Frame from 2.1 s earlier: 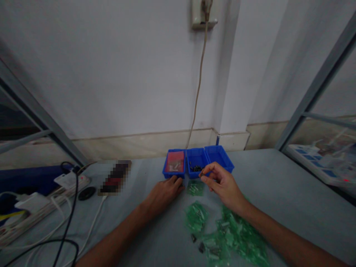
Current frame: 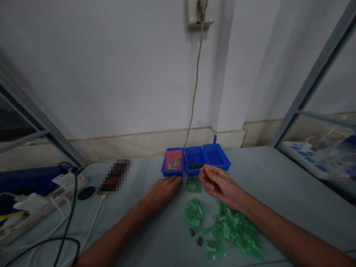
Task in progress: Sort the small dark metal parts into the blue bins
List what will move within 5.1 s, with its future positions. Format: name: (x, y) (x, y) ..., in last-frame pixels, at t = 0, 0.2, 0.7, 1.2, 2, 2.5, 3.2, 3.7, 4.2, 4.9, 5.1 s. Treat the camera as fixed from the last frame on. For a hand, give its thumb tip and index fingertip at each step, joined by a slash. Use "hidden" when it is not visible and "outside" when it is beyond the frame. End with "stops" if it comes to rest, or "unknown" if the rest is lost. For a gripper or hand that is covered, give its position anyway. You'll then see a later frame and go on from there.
small dark metal part: (201, 171) (204, 168) (199, 171) (198, 172) (208, 166) (201, 169) (202, 169) (203, 168) (205, 167) (210, 165) (210, 165)
right hand: (205, 169)/(204, 176) (206, 165)/(211, 179) (202, 172)/(203, 172) (199, 175)/(202, 173) (207, 163)/(211, 175) (202, 171)/(204, 174) (202, 170)/(204, 171) (204, 169)/(205, 171) (207, 165)/(206, 168) (212, 161)/(210, 171) (212, 161)/(211, 173)

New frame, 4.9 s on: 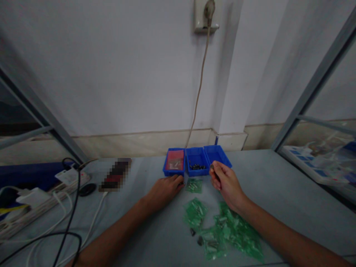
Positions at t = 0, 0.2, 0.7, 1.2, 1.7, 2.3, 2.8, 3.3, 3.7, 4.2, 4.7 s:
small dark metal part: (212, 165) (212, 166) (213, 165) (212, 167) (212, 167) (205, 168) (203, 170) (202, 170) (204, 169) (206, 168) (209, 168)
right hand: (214, 162)/(212, 172) (214, 162)/(213, 174) (214, 161)/(214, 173) (212, 162)/(213, 176) (213, 162)/(214, 176) (207, 169)/(207, 170) (205, 172)/(206, 170) (205, 172)/(205, 171) (208, 168)/(205, 171) (210, 165)/(208, 173) (210, 163)/(211, 177)

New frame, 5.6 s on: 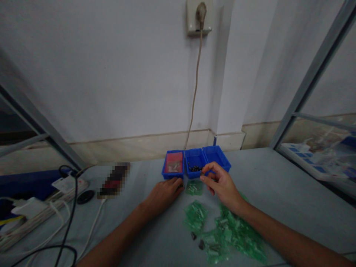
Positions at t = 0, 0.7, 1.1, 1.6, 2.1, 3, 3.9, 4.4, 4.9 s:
right hand: (201, 177)/(204, 174) (206, 168)/(205, 172) (209, 166)/(208, 181) (208, 168)/(208, 180) (206, 170)/(204, 179) (207, 168)/(207, 182) (208, 166)/(213, 181) (208, 167)/(209, 174) (201, 175)/(203, 174)

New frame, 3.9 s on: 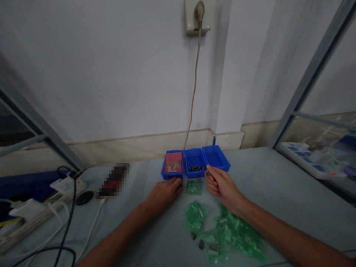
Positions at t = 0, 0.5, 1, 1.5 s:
small dark metal part: (207, 171) (205, 169) (199, 173) (199, 173)
right hand: (207, 165)/(212, 180) (207, 166)/(208, 174) (200, 175)/(202, 174) (200, 175)/(201, 175)

